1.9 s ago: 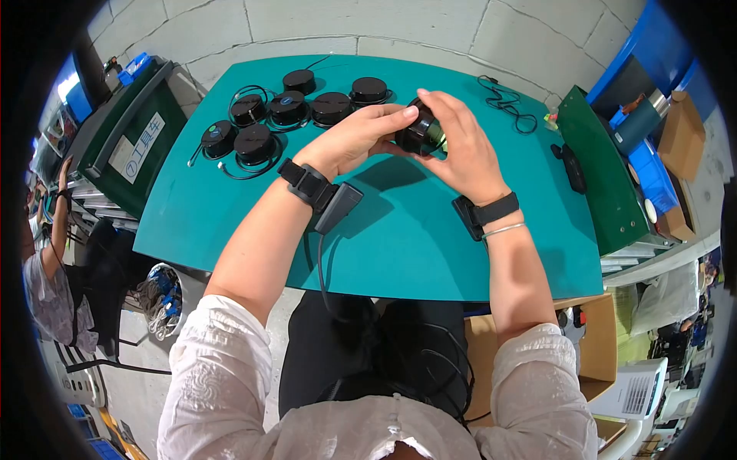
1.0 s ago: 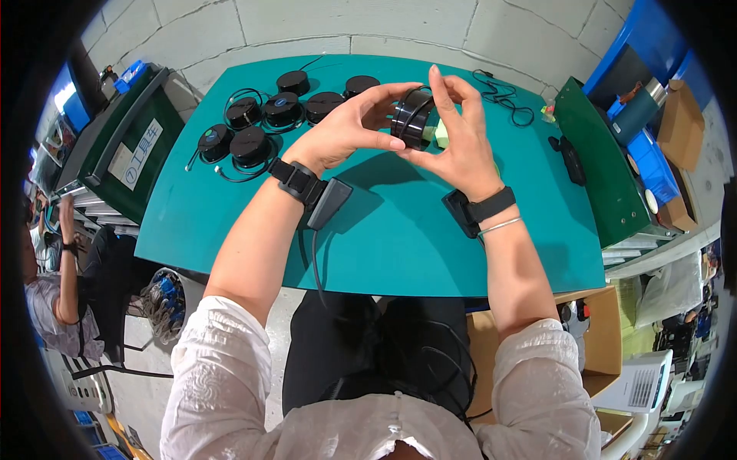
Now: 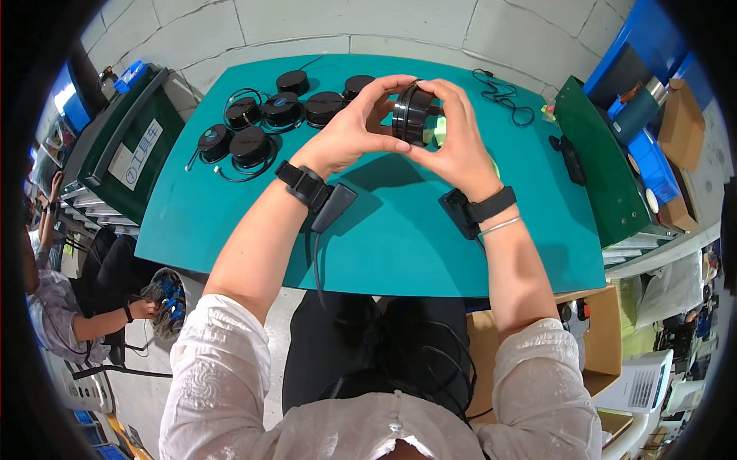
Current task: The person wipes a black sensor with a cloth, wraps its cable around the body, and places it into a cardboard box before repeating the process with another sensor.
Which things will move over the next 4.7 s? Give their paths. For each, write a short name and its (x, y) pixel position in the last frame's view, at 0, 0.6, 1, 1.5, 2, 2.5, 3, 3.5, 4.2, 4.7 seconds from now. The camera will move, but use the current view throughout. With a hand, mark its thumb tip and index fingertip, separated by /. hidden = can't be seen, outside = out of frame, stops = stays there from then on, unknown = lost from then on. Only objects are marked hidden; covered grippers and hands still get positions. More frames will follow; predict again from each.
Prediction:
black round sensor with cable: (413, 114) (412, 110) (419, 105) (403, 108) (414, 110) (412, 120) (402, 121) (404, 144) (401, 144) (398, 126)
left hand: (410, 150)/(413, 80) (402, 114)/(403, 87) (410, 118)/(403, 91) (395, 110)/(394, 81) (400, 114)/(404, 93) (408, 126)/(411, 88) (386, 88)/(413, 74) (396, 100)/(423, 109) (399, 101)/(427, 99) (392, 97)/(415, 90)
right hand: (404, 148)/(424, 87) (414, 142)/(415, 81) (406, 135)/(440, 74) (416, 136)/(428, 82) (398, 143)/(427, 77) (405, 137)/(412, 88) (442, 108)/(425, 87) (431, 111)/(420, 104) (434, 118)/(426, 104) (440, 122)/(418, 96)

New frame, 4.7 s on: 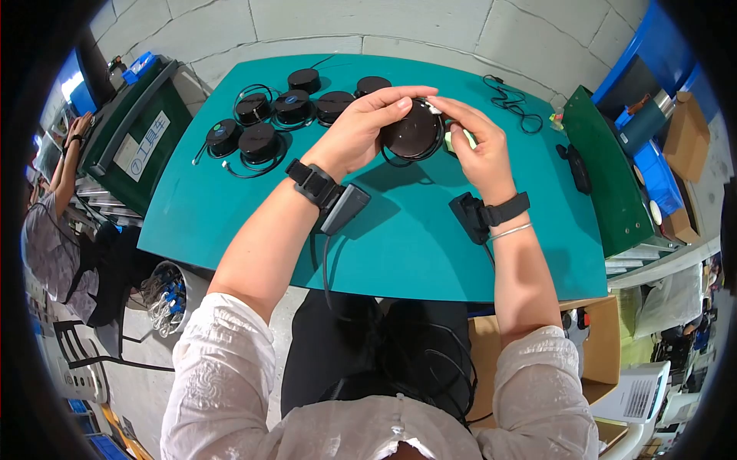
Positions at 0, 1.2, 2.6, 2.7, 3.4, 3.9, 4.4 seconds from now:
black round sensor with cable: (412, 129) (420, 136) (607, 358) (591, 371) (559, 383) (562, 378) hidden
left hand: (408, 99)/(430, 94) (399, 95)/(418, 109) (402, 130)/(410, 136) (401, 130)/(405, 134) (376, 122)/(375, 118) (377, 120)/(375, 120) (413, 149)/(418, 145)
right hand: (454, 127)/(433, 100) (413, 143)/(423, 108) (614, 356)/(611, 349) (597, 364)/(595, 362) (554, 378)/(564, 388) (563, 376)/(570, 386) (587, 333)/(587, 334)

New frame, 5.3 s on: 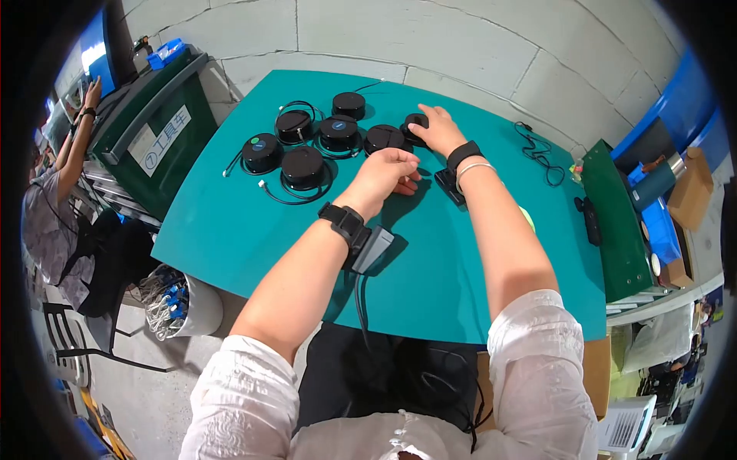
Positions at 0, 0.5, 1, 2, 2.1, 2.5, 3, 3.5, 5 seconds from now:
black round sensor with cable: (416, 128) (449, 152) (475, 173) (477, 191) (474, 192) (458, 172) (484, 191) (485, 186) (494, 172)
light green cloth: (527, 219) (527, 219) (527, 219) (494, 201) (483, 168) (477, 155) (483, 166) (503, 167) (517, 157)
left hand: (415, 163)/(418, 164) (411, 155)/(418, 163) (474, 143)/(485, 157) (485, 175)/(473, 173) (486, 177)/(470, 171) (446, 142)/(462, 158) (490, 183)/(480, 167) (487, 187)/(469, 147) (490, 179)/(479, 162)
right hand: (410, 125)/(424, 103) (444, 177)/(451, 127) (475, 208)/(497, 140) (494, 181)/(488, 165) (492, 187)/(488, 164) (480, 203)/(474, 177) (494, 188)/(492, 165) (506, 183)/(502, 167) (490, 194)/(520, 156)

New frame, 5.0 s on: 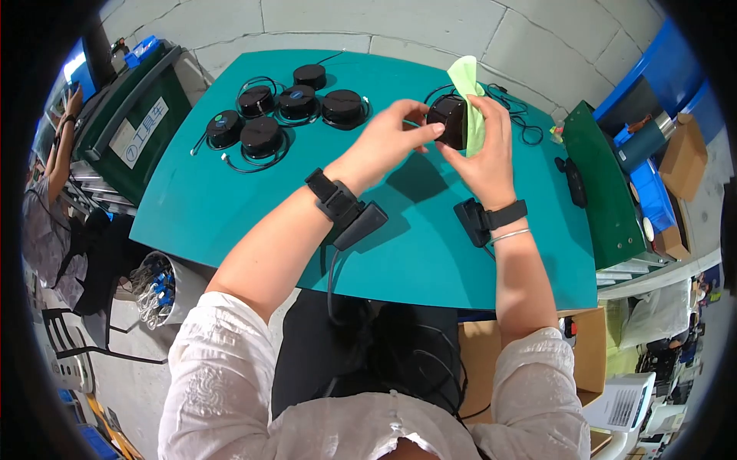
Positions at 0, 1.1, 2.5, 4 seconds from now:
black round sensor with cable: (448, 121) (439, 131) (427, 130) (467, 114)
light green cloth: (470, 101) (445, 86) (441, 112) (482, 100)
left hand: (440, 126)/(432, 112) (440, 135)/(432, 122) (426, 123)/(418, 108) (421, 96)/(442, 91)
right hand: (445, 143)/(472, 99) (422, 158)/(454, 102) (445, 136)/(446, 104) (447, 140)/(475, 97)

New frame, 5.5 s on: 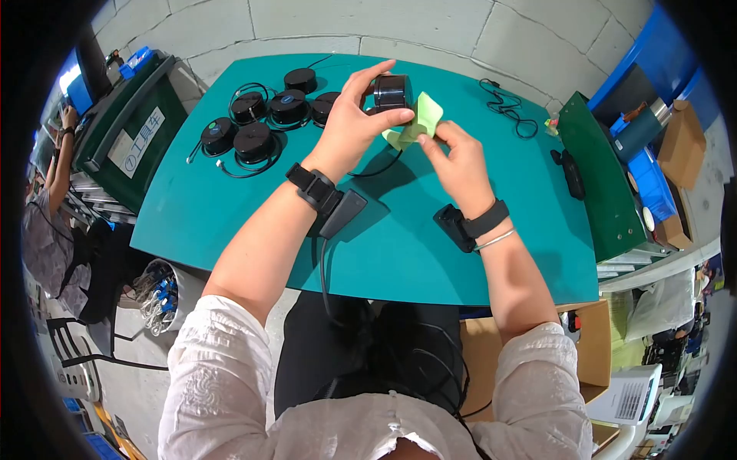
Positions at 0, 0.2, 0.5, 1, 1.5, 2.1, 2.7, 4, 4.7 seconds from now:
black round sensor with cable: (393, 94) (404, 119) (403, 118) (408, 127) (418, 124) (410, 112) (429, 134) (429, 140) (453, 130)
light green cloth: (419, 121) (417, 139) (419, 118) (429, 124) (434, 123) (407, 129) (443, 168) (439, 177) (453, 136)
left hand: (411, 118)/(398, 66) (414, 115)/(404, 88) (390, 92)/(410, 100) (416, 111)/(419, 95) (420, 131)/(416, 97) (399, 96)/(419, 114) (428, 166)/(439, 104) (428, 167)/(445, 96) (435, 123)/(438, 113)
right hand: (421, 138)/(424, 132) (427, 135)/(418, 115) (425, 134)/(419, 93) (402, 153)/(430, 89) (411, 155)/(427, 100) (425, 142)/(412, 128) (460, 111)/(435, 113) (455, 113)/(425, 111) (436, 136)/(453, 108)

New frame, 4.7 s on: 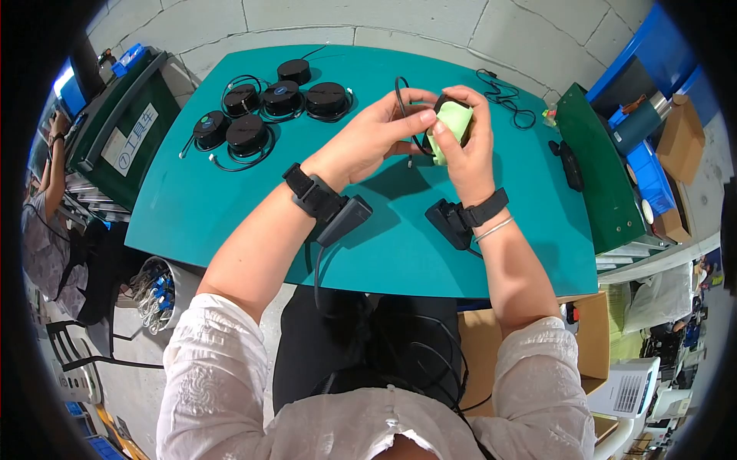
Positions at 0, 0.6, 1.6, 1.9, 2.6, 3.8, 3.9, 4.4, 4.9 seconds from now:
black round sensor with cable: (450, 118) (444, 136) (420, 106) (432, 117) (399, 86) (428, 113) (435, 110) (424, 115) (423, 97)
light green cloth: (450, 124) (461, 127) (445, 162) (478, 99) (435, 94) (450, 138) stops
left hand: (432, 111)/(435, 101) (437, 135)/(431, 111) (394, 92)/(413, 92) (407, 96)/(427, 100) (375, 75)/(392, 77) (416, 118)/(419, 77) (411, 102)/(407, 78) (418, 119)/(419, 83) (409, 100)/(398, 65)
right hand: (433, 124)/(450, 96) (445, 123)/(446, 97) (456, 113)/(457, 125) (503, 94)/(477, 89) (440, 116)/(426, 85) (412, 143)/(445, 77) (423, 134)/(452, 75) (432, 138)/(432, 85) (410, 134)/(448, 75)

